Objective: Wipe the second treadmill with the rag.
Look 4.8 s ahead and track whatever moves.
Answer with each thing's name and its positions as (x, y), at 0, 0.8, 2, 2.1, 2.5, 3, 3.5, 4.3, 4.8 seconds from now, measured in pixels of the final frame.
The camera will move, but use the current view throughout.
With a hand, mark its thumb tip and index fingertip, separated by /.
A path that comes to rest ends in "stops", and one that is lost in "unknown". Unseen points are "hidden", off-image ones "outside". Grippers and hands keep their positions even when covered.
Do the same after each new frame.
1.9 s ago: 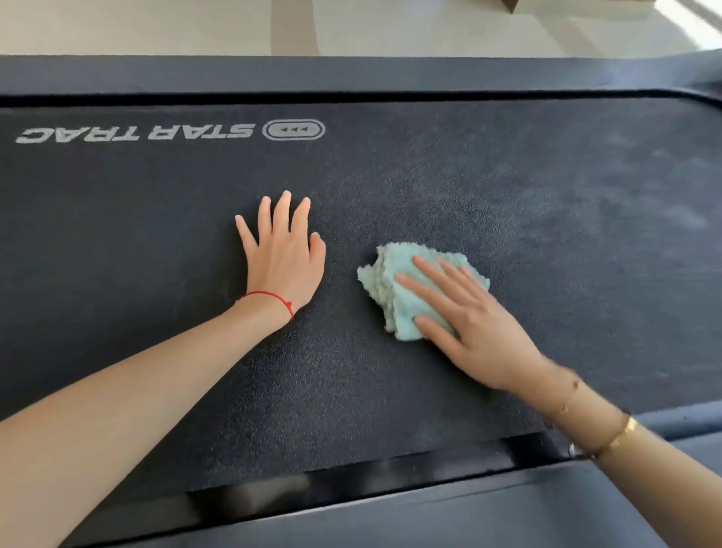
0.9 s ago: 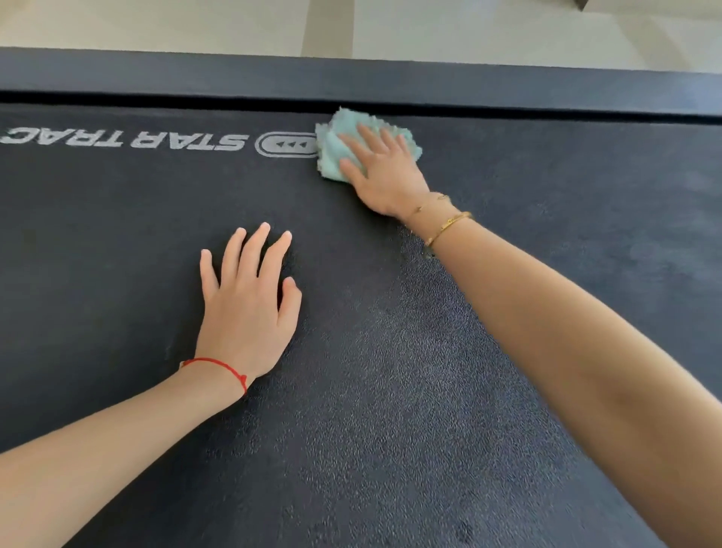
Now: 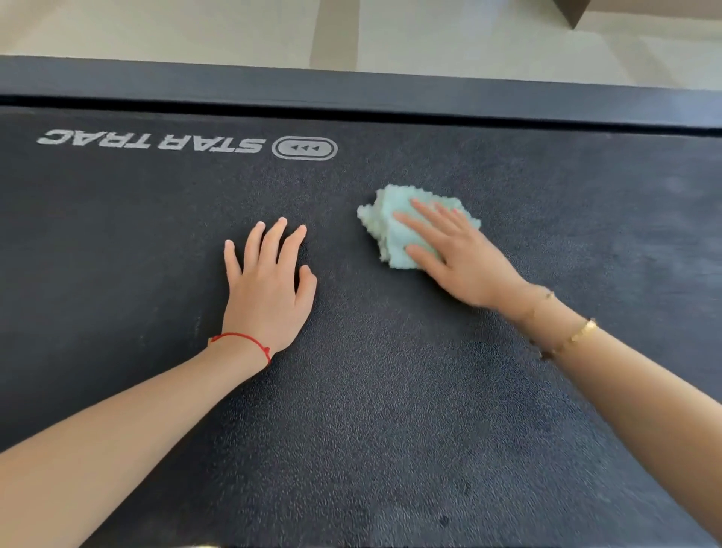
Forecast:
light green rag: (415, 226) (403, 394) (435, 389) (434, 434) (497, 320) (521, 243) (532, 225) (481, 177) (507, 145)
left hand: (303, 266)/(298, 230) (300, 302)/(292, 258) (323, 328)/(318, 280) (332, 321)/(326, 273) (370, 290)/(362, 248) (394, 266)/(382, 227) (406, 268)/(384, 230) stops
right hand: (412, 247)/(400, 213) (401, 428)/(380, 370) (426, 421)/(417, 365) (430, 469)/(413, 406) (478, 345)/(476, 298) (507, 262)/(503, 227) (519, 241)/(513, 208) (464, 192)/(463, 163) (486, 153)/(490, 131)

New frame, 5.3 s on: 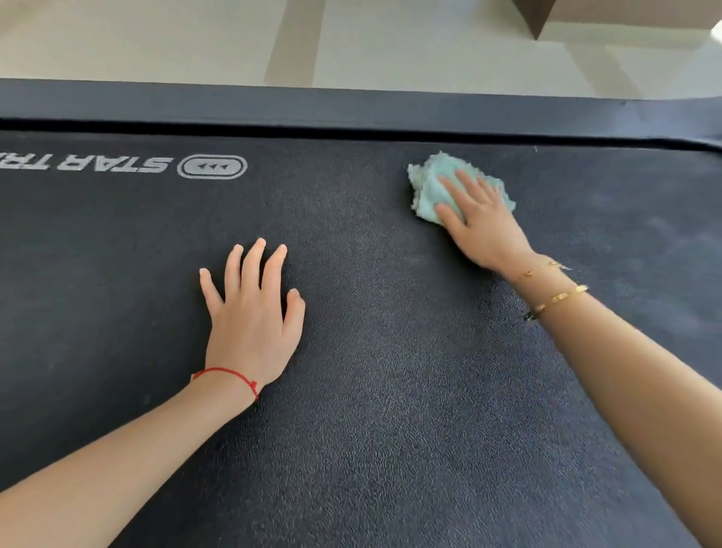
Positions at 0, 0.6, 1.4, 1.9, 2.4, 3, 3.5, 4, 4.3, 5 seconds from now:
light green rag: (457, 191) (459, 286) (383, 542) (432, 462) (480, 372) (459, 246) (459, 160) (527, 232) (503, 438) (514, 479)
left hand: (292, 291)/(279, 252) (289, 298)/(278, 256) (283, 337)/(275, 291) (303, 338)/(292, 289) (365, 323)/(357, 276) (381, 309)/(364, 267) (380, 309)/(363, 266) (385, 308)/(366, 264) (378, 307)/(366, 265) (407, 333)/(403, 288)
right hand: (440, 206)/(443, 176) (440, 313)/(437, 268) outside/(360, 513) (423, 502)/(405, 431) (466, 406)/(452, 346) (448, 267)/(440, 229) (439, 171)/(443, 147) (506, 248)/(509, 216) (501, 477)/(479, 414) (521, 521)/(496, 448)

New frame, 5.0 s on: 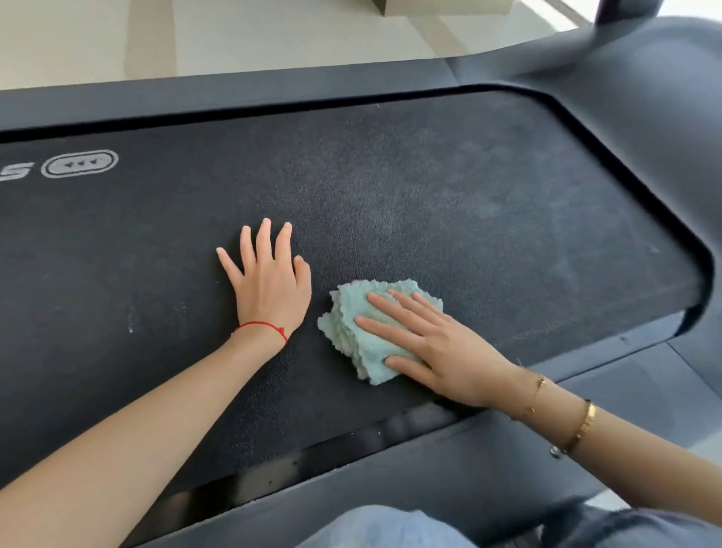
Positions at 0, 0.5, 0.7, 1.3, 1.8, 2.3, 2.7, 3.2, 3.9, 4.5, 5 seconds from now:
light green rag: (379, 328) (402, 330) (443, 224) (433, 169) (432, 147) (364, 153) (410, 158) (447, 177) (485, 325) (491, 301) (476, 233)
left hand: (294, 259)/(284, 228) (311, 247)/(296, 216) (337, 240)/(320, 209) (342, 235)/(323, 206) (364, 221)/(331, 195) (362, 224)/(331, 197) (363, 222)/(330, 195) (357, 225)/(329, 198) (367, 252)/(345, 222) (368, 252)/(345, 221) (375, 244)/(360, 214)
right hand: (388, 352)/(364, 312) (412, 352)/(386, 315) (440, 244)/(426, 214) (423, 184)/(415, 161) (424, 160)/(416, 137) (364, 168)/(348, 146) (405, 177)/(393, 155) (436, 197)/(428, 171) (491, 351)/(465, 315) (497, 326)/(471, 291) (473, 256)/(454, 228)

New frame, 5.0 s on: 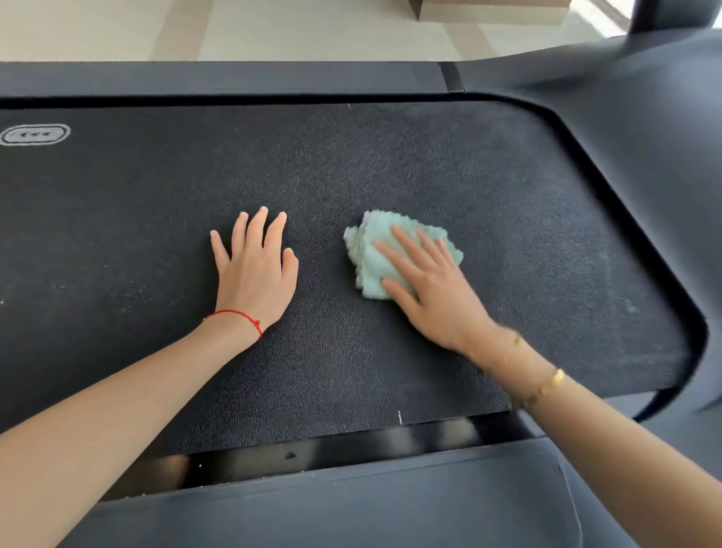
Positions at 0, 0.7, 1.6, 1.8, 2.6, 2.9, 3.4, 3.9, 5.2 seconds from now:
light green rag: (399, 254) (400, 115) (436, 121) (423, 137) (485, 171) (514, 120) (530, 153) (541, 194) (514, 284)
left hand: (285, 250)/(278, 215) (336, 209)/(322, 182) (336, 210)/(324, 183) (338, 210)/(324, 183) (397, 196)/(388, 171) (398, 198)/(388, 173) (398, 197)/(388, 171) (388, 225)/(382, 194) (385, 242)/(379, 208)
right hand: (387, 280)/(379, 245) (381, 127)/(386, 108) (421, 132)/(426, 113) (408, 151)/(410, 130) (480, 185)/(476, 158) (494, 122)/(503, 108) (515, 164)/(519, 143) (527, 206)/(528, 184) (497, 308)/(492, 270)

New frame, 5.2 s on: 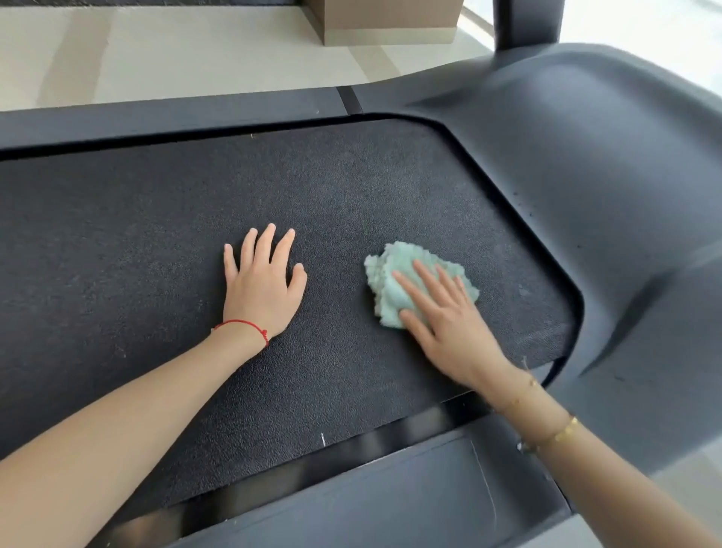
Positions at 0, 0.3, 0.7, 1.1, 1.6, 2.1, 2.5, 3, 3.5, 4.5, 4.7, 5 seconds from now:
light green rag: (417, 286) (395, 350) (442, 335) (464, 318) (447, 270) (427, 207) (318, 269) (196, 365) (37, 408) outside outside outside
left hand: (296, 264)/(286, 232) (294, 265)/(285, 232) (294, 266)/(285, 233) (295, 268)/(285, 234) (294, 269)/(285, 235) (289, 271)/(282, 238) (184, 341)/(173, 300) (37, 426)/(40, 371) outside outside outside outside
right hand: (404, 312)/(398, 276) (395, 380)/(379, 334) (436, 365)/(424, 320) (452, 346)/(444, 304) (429, 291)/(429, 258) (408, 221)/(411, 197) (316, 291)/(297, 260) (196, 403)/(165, 368) (26, 452)/(0, 409) outside outside outside

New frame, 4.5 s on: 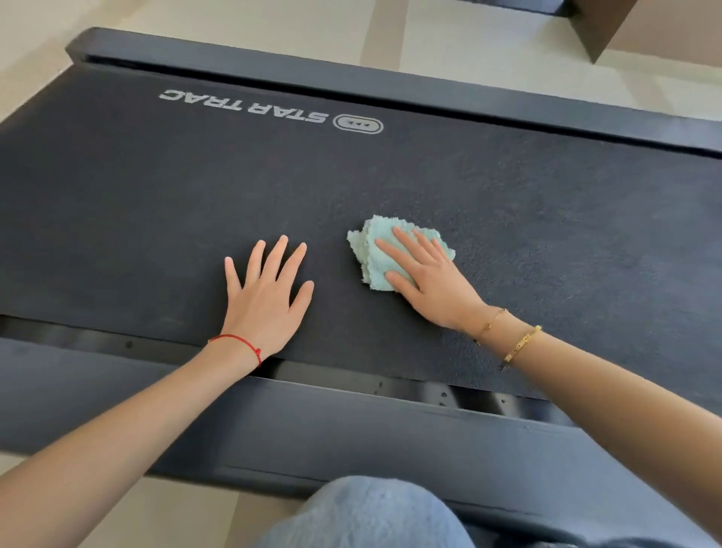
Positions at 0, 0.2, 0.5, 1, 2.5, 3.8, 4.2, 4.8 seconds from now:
light green rag: (398, 252) (378, 260) (330, 300) (319, 278) (254, 232) (190, 275) (127, 293) (126, 280)
left hand: (305, 281)/(298, 242) (277, 283)/(261, 244) (255, 285)/(240, 246) (255, 284)/(240, 249) (171, 233)/(169, 203) (139, 227)/(140, 195) (71, 236)/(70, 205) (61, 237)/(60, 205)
right hand: (390, 273)/(382, 242) (369, 284)/(359, 253) (332, 322)/(312, 290) (315, 302)/(298, 272) (252, 252)/(236, 227) (184, 299)/(175, 264) (124, 319)/(107, 280) (121, 306)/(106, 271)

